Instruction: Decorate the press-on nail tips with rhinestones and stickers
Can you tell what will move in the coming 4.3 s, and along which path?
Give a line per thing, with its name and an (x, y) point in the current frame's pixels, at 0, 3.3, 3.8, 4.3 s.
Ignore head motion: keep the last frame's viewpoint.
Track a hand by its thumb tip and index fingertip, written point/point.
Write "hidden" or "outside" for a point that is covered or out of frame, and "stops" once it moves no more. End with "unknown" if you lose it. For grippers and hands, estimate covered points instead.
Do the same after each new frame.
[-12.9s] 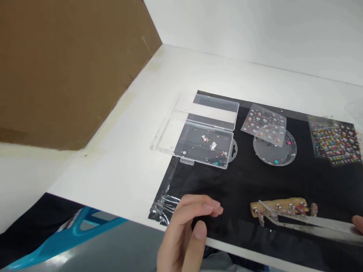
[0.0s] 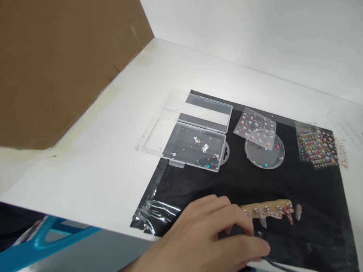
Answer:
left hand: (248, 240)/(266, 249) outside/(230, 252) (239, 252)/(233, 241) (246, 232)/(230, 201)

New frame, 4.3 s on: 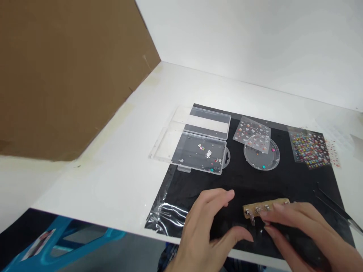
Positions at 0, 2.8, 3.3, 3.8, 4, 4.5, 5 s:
left hand: (247, 225)/(232, 198) (267, 251)/(245, 234) (270, 243)/(246, 225) (227, 217)/(240, 214) (227, 217)/(241, 214) (223, 218)/(243, 213) (223, 224)/(245, 213)

